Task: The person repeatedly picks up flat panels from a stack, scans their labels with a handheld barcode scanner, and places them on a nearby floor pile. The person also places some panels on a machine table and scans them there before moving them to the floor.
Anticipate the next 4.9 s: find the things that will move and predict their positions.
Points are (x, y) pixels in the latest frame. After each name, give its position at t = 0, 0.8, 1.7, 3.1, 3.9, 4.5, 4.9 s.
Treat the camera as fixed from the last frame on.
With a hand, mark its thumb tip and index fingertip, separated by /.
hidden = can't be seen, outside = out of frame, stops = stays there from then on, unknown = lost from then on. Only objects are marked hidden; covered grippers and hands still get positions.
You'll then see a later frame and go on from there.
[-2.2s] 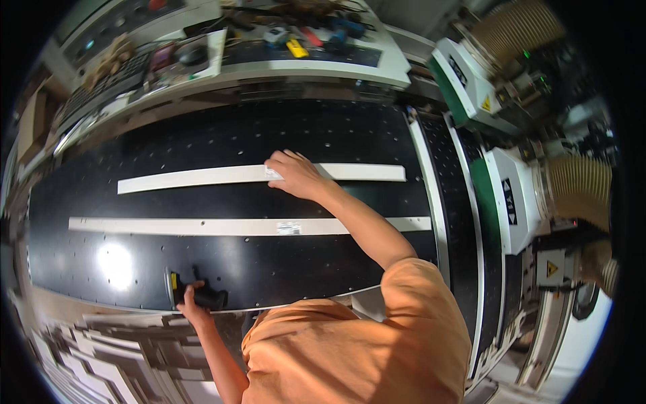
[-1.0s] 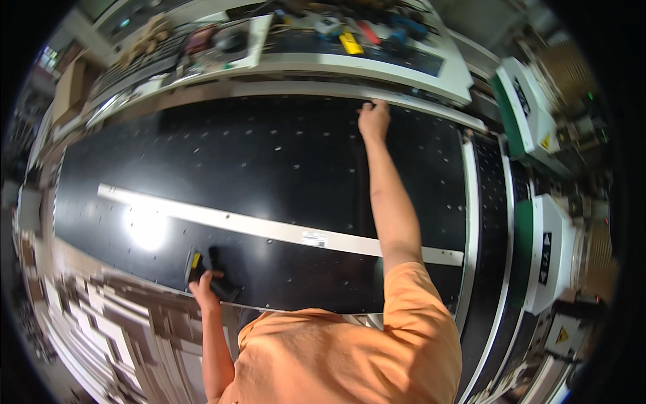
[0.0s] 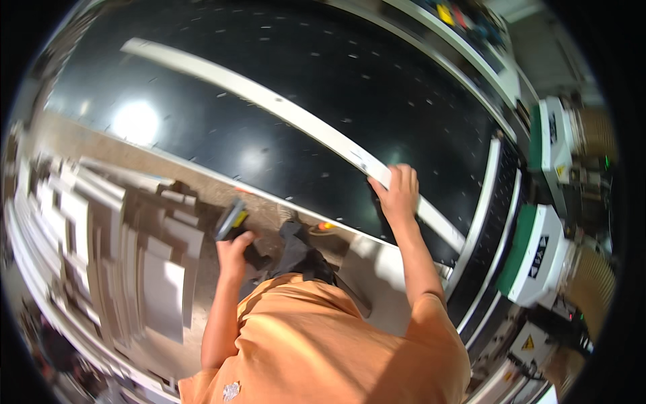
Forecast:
black handheld barcode scanner: (238, 230) outside outside outside outside outside outside
long white strip with label: (313, 126) (124, 402) outside outside stops
left hand: (249, 235)/(247, 221) outside outside outside outside outside outside
right hand: (371, 182)/(391, 165) (219, 403)/(206, 397) outside outside (220, 381)/(220, 377) (261, 377)/(265, 374) outside/(189, 402)

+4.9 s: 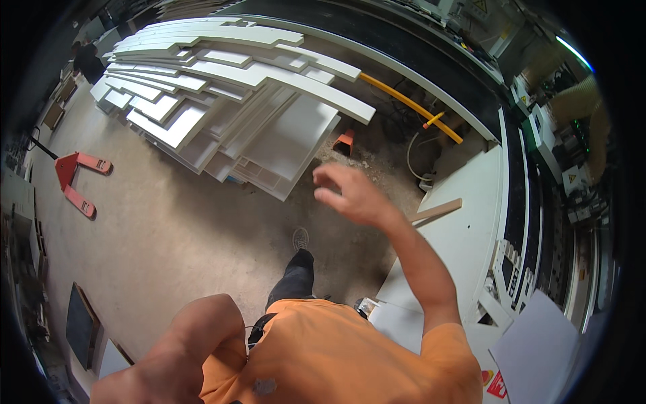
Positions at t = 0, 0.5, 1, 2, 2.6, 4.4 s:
black handheld barcode scanner: outside (233, 40) (268, 35) (388, 20) (402, 33) (370, 51)
long white drilled strip: hidden (237, 49) (310, 39) (360, 32) (381, 45) (400, 81)
white drilled strip: hidden (245, 43) (313, 34) (362, 26) (384, 41) (402, 81)
right hand: (322, 196)/(322, 179) (252, 60)/(265, 41) (436, 95)/(425, 63) (481, 139)/(485, 118) (492, 125)/(491, 108) (447, 63)/(449, 59)

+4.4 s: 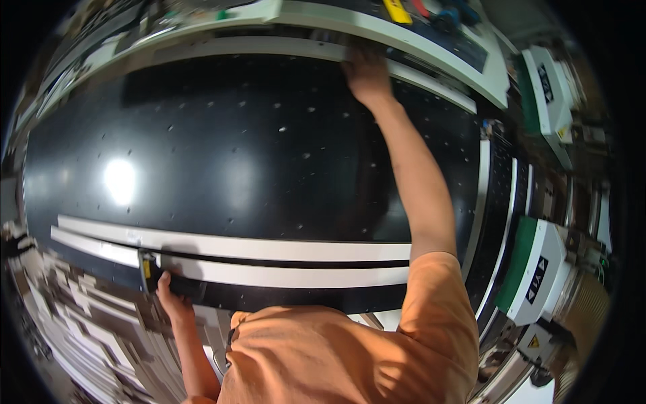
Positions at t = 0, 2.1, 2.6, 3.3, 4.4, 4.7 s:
black handheld barcode scanner: (161, 279) outside outside outside outside outside
short white panel strip: (328, 50) hidden outside outside outside outside
long white drilled strip: (242, 275) outside outside outside outside outside
white drilled strip: (247, 248) outside outside outside outside outside
left hand: (165, 274)/(174, 271) outside outside outside outside outside
right hand: (346, 68)/(352, 51) outside outside outside outside outside

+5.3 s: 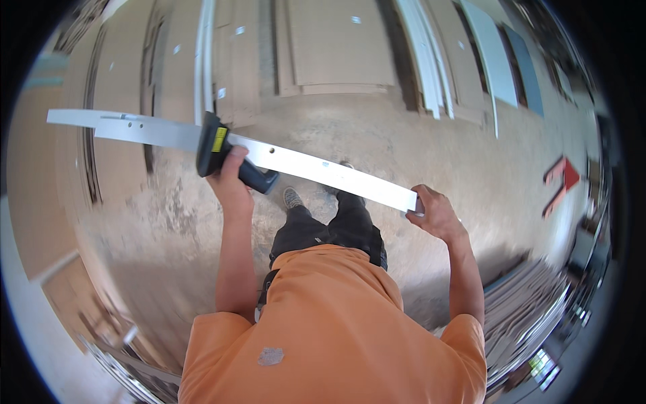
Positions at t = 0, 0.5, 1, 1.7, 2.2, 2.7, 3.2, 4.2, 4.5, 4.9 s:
black handheld barcode scanner: (224, 154) (408, 180) (504, 118) (361, 143) (449, 159) (348, 237) (424, 196) (429, 380) (422, 397) (464, 397)
long white drilled strip: (237, 148) (319, 136) (438, 100) (440, 2) outside outside outside hidden hidden hidden
white drilled strip: (262, 155) (511, 274) (563, 213) (507, 19) (501, 15) outside outside hidden hidden hidden
left hand: (237, 151)/(231, 146) (431, 182)/(418, 169) (512, 125)/(500, 140) (379, 144)/(368, 150) (465, 181)/(445, 177) (369, 254)/(348, 252) (425, 223)/(401, 205) (424, 384)/(429, 376) (419, 398)/(421, 395) (459, 400)/(460, 397)
right hand: (412, 215)/(416, 197) (477, 304)/(487, 289) (474, 330)/(488, 315) (495, 127)/(503, 121) (488, 107)/(493, 104) (448, 79)/(452, 77) (452, 127)/(456, 125) (383, 340)/(380, 337) (408, 381)/(406, 378) outside

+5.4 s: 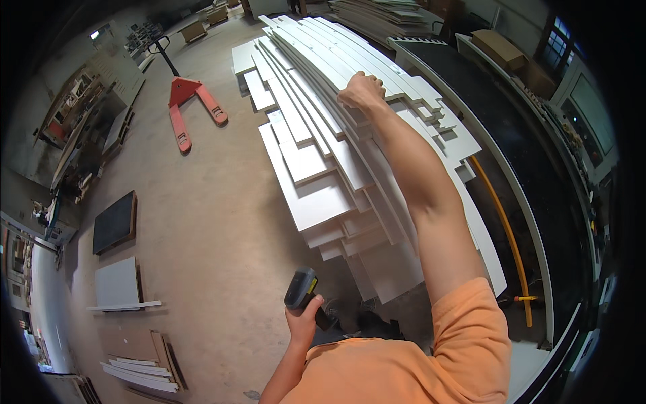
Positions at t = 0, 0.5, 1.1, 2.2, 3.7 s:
black handheld barcode scanner: (304, 295) (417, 186) (550, 242) (529, 197) (533, 198)
pair of white labelled panels: (338, 69) (468, 216) (551, 265) (546, 228) (546, 224)
left hand: (317, 297)/(314, 290) (427, 186)/(432, 196) (556, 241)/(552, 233) (531, 203)/(528, 203) (534, 205)/(530, 203)
right hand: (349, 97)/(365, 79) (498, 330)/(530, 286) (533, 348)/(557, 329) (550, 293)/(558, 278) (515, 327)/(511, 333)

